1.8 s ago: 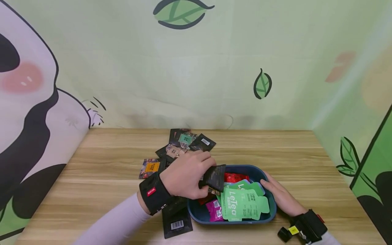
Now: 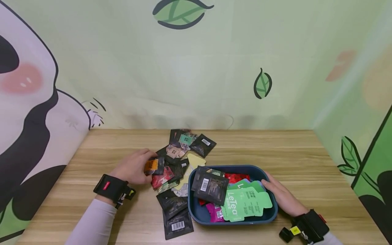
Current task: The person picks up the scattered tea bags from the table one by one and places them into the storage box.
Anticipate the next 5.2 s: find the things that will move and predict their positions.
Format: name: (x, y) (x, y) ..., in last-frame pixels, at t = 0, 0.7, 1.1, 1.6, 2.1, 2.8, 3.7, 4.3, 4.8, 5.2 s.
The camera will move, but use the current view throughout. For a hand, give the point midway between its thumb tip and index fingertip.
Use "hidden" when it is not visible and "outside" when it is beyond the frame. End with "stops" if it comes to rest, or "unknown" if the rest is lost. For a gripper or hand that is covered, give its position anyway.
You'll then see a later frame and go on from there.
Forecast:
orange-label tea bag: (154, 166) (179, 167) (207, 189) (212, 193) (226, 196) stops
red tea bag: (162, 178) (162, 178) (162, 178) (162, 178) (162, 178) (163, 172) (166, 170) (200, 193) (212, 204) (210, 205)
left hand: (156, 163) (181, 164) (206, 184) (211, 187) (198, 175) (167, 165) (167, 165) (202, 184) (217, 194) (208, 187)

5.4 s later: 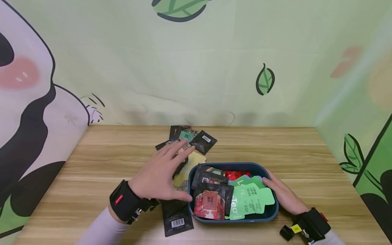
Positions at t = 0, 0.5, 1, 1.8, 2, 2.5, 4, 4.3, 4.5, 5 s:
green-label tea bag: (160, 171) (160, 171) (161, 168) (157, 167) (156, 168) (167, 170) (217, 210) (214, 207) stops
left hand: (191, 168) (169, 157) (163, 164) (158, 163) (158, 164) (166, 167) (216, 217) (211, 215) (209, 211) (209, 208)

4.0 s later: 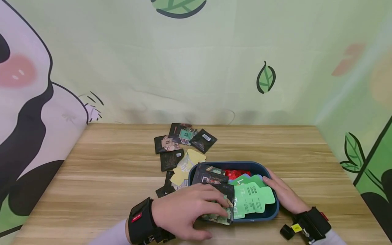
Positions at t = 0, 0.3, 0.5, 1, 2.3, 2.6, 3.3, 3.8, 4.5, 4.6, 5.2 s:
pink tea bag: (170, 144) (170, 144) (170, 144) (170, 144) (171, 144) (168, 144) (194, 161) (219, 183) (211, 191) stops
left hand: (216, 217) (211, 215) (209, 210) (209, 208) (171, 140) (169, 141) (191, 159) (213, 178) (203, 163) (195, 156) (168, 143)

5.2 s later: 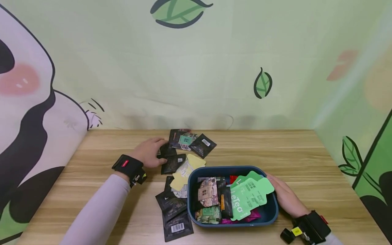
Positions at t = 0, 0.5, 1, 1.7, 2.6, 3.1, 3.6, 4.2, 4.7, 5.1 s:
black tea bag: (166, 150) (164, 150) (161, 152) (162, 150) (224, 182) (205, 191) stops
left hand: (168, 148) (165, 149) (161, 151) (162, 151) (216, 177) (216, 177) (180, 155) (172, 159) (169, 161) (166, 160)

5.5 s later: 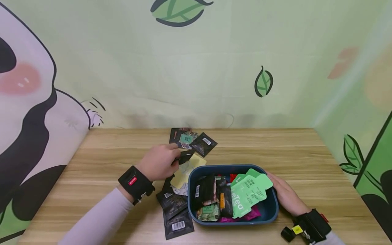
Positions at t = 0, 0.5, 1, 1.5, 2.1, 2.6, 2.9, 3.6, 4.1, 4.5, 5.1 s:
black tea bag: (185, 156) (213, 173) (240, 155) stops
black tea bag: (203, 144) (203, 144) (203, 144) (203, 144) (209, 145) (209, 148) (212, 145) (218, 182) (214, 190) (207, 193) (206, 189)
left hand: (176, 159) (197, 174) (210, 174) (202, 143) (206, 144) (206, 146) (209, 145) (218, 178) (213, 185) (214, 191) (185, 182)

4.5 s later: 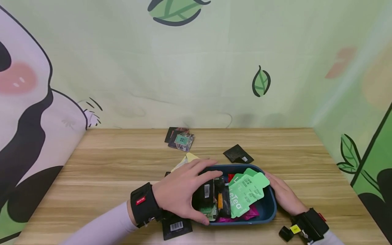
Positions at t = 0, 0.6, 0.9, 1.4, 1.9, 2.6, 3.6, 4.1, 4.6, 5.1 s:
black tea bag: (172, 204) (172, 204) (172, 204) (171, 205) (165, 205) (181, 183) (199, 189) stops
flat yellow tea carton: (186, 161) (186, 161) (186, 161) (186, 161) (186, 161) (186, 161) (186, 161) (186, 161) (194, 158) (196, 156)
left hand: (212, 191) (183, 182) (178, 186) (176, 193) (168, 195) (181, 180) (197, 177) (186, 161) (188, 155) (191, 154)

